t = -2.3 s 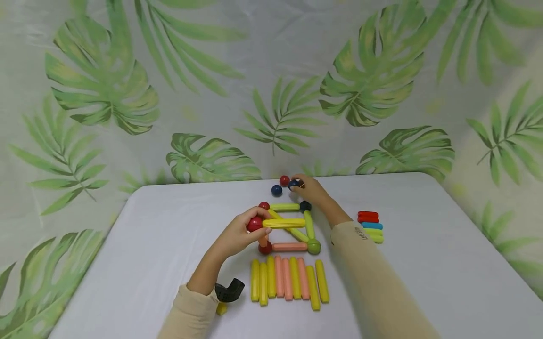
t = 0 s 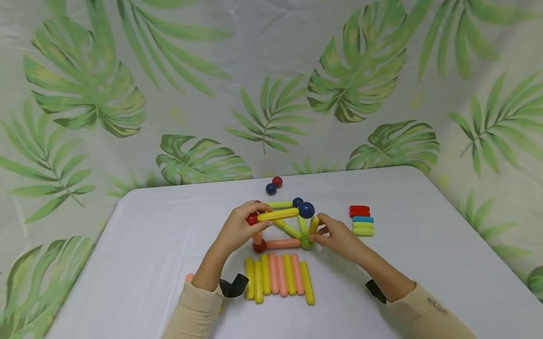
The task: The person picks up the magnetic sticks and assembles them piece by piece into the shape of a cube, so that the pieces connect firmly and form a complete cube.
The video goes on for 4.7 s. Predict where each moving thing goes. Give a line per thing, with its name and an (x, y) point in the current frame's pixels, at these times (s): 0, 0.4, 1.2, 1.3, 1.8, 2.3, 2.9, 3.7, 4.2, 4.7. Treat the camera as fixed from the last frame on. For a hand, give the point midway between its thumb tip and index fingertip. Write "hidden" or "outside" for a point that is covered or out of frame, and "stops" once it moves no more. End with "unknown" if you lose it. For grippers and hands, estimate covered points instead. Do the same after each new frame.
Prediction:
short lime magnetic stick: (363, 232) (363, 232) (363, 232) (363, 232) (363, 232) (362, 232) (361, 233) (317, 247) (294, 244) (296, 242)
long yellow magnetic stick: (250, 278) (250, 278) (250, 278) (250, 278) (250, 278) (250, 278) (250, 278) (241, 286) stops
left hand: (276, 216) (278, 219) (266, 213) (266, 212) (264, 213) (257, 211) (253, 265) (254, 269) stops
right hand: (314, 232) (307, 229) (315, 216) (315, 214) (314, 213) (340, 211) (364, 236) (322, 249) (300, 244) (308, 247)

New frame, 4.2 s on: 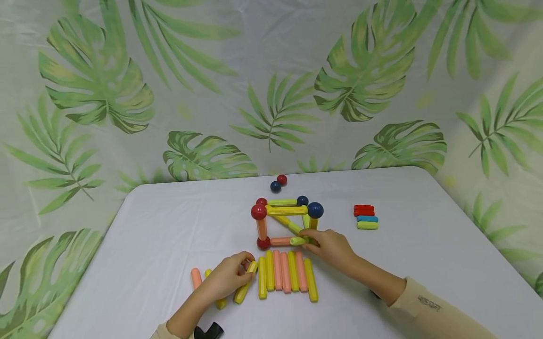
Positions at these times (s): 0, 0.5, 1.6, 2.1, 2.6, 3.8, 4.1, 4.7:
dark blue magnetic ball: (316, 210) (316, 210) (316, 210) (316, 210) (316, 210) (314, 213) (322, 220) (310, 208)
long yellow magnetic stick: (246, 282) (246, 281) (267, 246) (278, 234) (270, 236) (279, 235) (279, 235) (279, 230)
left hand: (259, 267) (261, 267) (273, 243) (275, 233) (278, 229) (268, 190) (277, 195) (266, 208)

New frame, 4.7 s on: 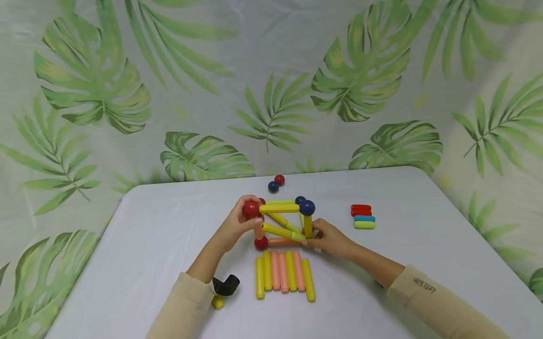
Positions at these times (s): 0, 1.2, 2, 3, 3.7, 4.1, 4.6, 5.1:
magnetic stick cube frame: (281, 223) (285, 224) (286, 224) (283, 215) (284, 214) (280, 214) (275, 213) (272, 215)
dark blue magnetic ball: (307, 208) (314, 212) (313, 213) (296, 216) (293, 219) (282, 219) (261, 214) (248, 214)
long yellow magnetic stick: (307, 226) (311, 229) (311, 230) (295, 234) (293, 236) (283, 236) (262, 231) (252, 231)
long yellow magnetic stick: (277, 230) (279, 224) (278, 224) hidden (272, 213) (269, 214) hidden hidden
long pink magnetic stick: (300, 271) (300, 271) (300, 271) (300, 271) (298, 280) (294, 280) (302, 294) (304, 293)
long yellow magnetic stick: (291, 271) (291, 271) (291, 271) (291, 271) (291, 292) (291, 299) (288, 300) (283, 291)
long pink magnetic stick: (276, 270) (276, 270) (276, 270) (276, 270) (270, 263) (264, 257) (242, 269) (245, 283)
long yellow magnetic stick: (267, 270) (267, 270) (267, 270) (267, 270) (262, 265) (257, 260) (233, 272) (236, 288)
long yellow magnetic stick: (260, 279) (260, 279) (260, 279) (260, 279) (254, 271) (251, 265) (225, 278) (228, 294)
left hand: (264, 208) (270, 213) (265, 234) (292, 210) (303, 273) (301, 278) (298, 283) (306, 292)
right hand: (306, 237) (307, 237) (312, 239) (307, 227) (308, 235) (303, 238) (288, 238) (291, 203)

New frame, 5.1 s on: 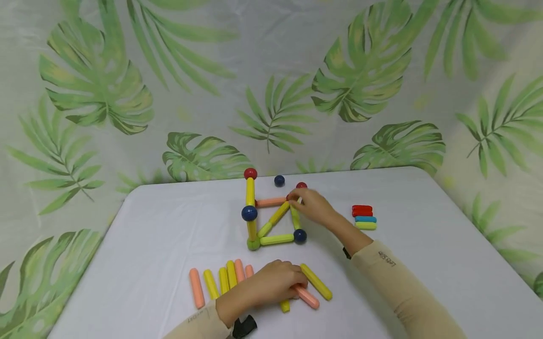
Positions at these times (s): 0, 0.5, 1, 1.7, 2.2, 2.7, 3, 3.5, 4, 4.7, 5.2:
long pink magnetic stick: (304, 294) (296, 255) (281, 209) (276, 209) (276, 209) (276, 208) (276, 208) (275, 210) (272, 210) stops
red magnetic ball: (301, 186) (304, 192) (307, 194) (303, 204) (302, 205) (302, 205) (301, 205) stops
long yellow magnetic stick: (316, 282) (316, 282) (316, 282) (316, 282) (316, 282) (313, 278) (311, 227) (300, 224) stops
long pink magnetic stick: (249, 271) (249, 271) (249, 271) (249, 271) (249, 271) (249, 271) (249, 271) (249, 271) (249, 271) (249, 271) (252, 291)
left hand: (306, 292) (300, 255) (285, 211) (280, 211) (282, 209) (282, 210) (282, 209) (282, 211) (279, 212) (248, 217) (257, 293)
right hand: (292, 204) (303, 193) (307, 194) (304, 204) (308, 205) (313, 276) (311, 229) (302, 218) (298, 220) (338, 216) (367, 227)

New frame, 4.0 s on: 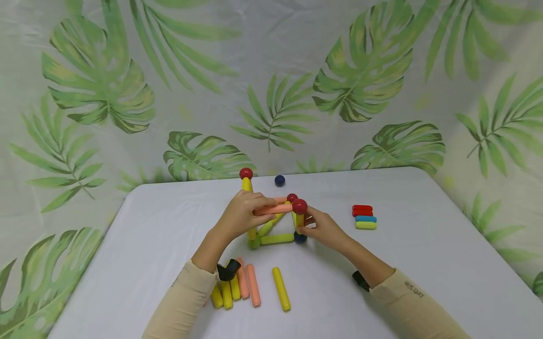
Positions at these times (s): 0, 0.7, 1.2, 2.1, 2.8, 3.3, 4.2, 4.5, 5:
short lime magnetic stick: (366, 225) (366, 225) (366, 225) (303, 243) (289, 234) stops
long pink magnetic stick: (253, 284) (253, 284) (254, 289) (254, 278) (253, 276) (253, 273) (277, 236) (279, 234) (268, 235)
left hand: (281, 211) (250, 217) (258, 292) (263, 276) (262, 276) (262, 272) (274, 240) (277, 238) (272, 236)
right hand: (299, 219) (339, 216) (368, 227) (308, 245) (292, 236) (305, 230) (297, 233) stops

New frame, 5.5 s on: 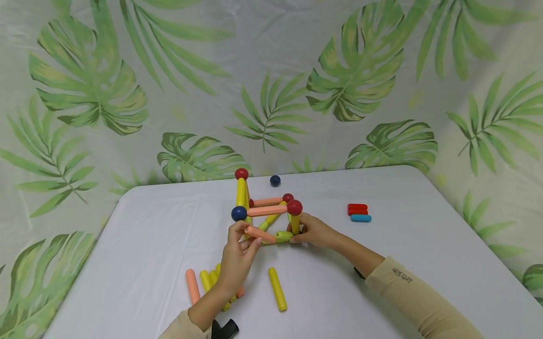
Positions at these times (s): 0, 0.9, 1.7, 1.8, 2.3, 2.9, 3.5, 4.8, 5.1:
magnetic stick cube frame: (266, 216) (266, 216) (268, 216) (268, 216) (269, 216) (269, 215) (255, 211) (243, 203) (241, 204)
dark blue magnetic ball: (239, 214) (239, 214) (241, 214) (241, 214) (242, 213) (243, 214) (221, 199) (213, 175) (213, 174)
long yellow magnetic stick: hidden hidden (247, 230) (247, 230) (247, 229) (247, 229) (226, 216) hidden hidden
long pink magnetic stick: (267, 210) (267, 210) (268, 210) (268, 210) (270, 209) (271, 210) (244, 207) (218, 189) (216, 188)
red magnetic ball: (294, 207) (294, 207) (295, 208) (295, 208) (297, 207) (298, 207) (269, 217) (223, 210) (217, 211)
long yellow magnetic stick: (294, 224) (294, 224) (295, 224) (296, 224) (297, 222) (297, 225) (270, 234) (227, 228) (223, 229)
short lime magnetic stick: (285, 235) (286, 236) (285, 236) (286, 236) (285, 232) (285, 231) (259, 234) hidden hidden
long pink magnetic stick: (260, 234) (263, 233) (263, 226) (264, 226) (265, 223) (265, 223) (241, 217) hidden hidden
left hand: (259, 231) (257, 231) (254, 214) (255, 214) (257, 213) (252, 215) (229, 205) (234, 210) (228, 211)
right hand: (293, 233) (292, 233) (292, 233) (291, 233) (288, 231) (293, 231) (278, 244) (272, 228) (270, 228)

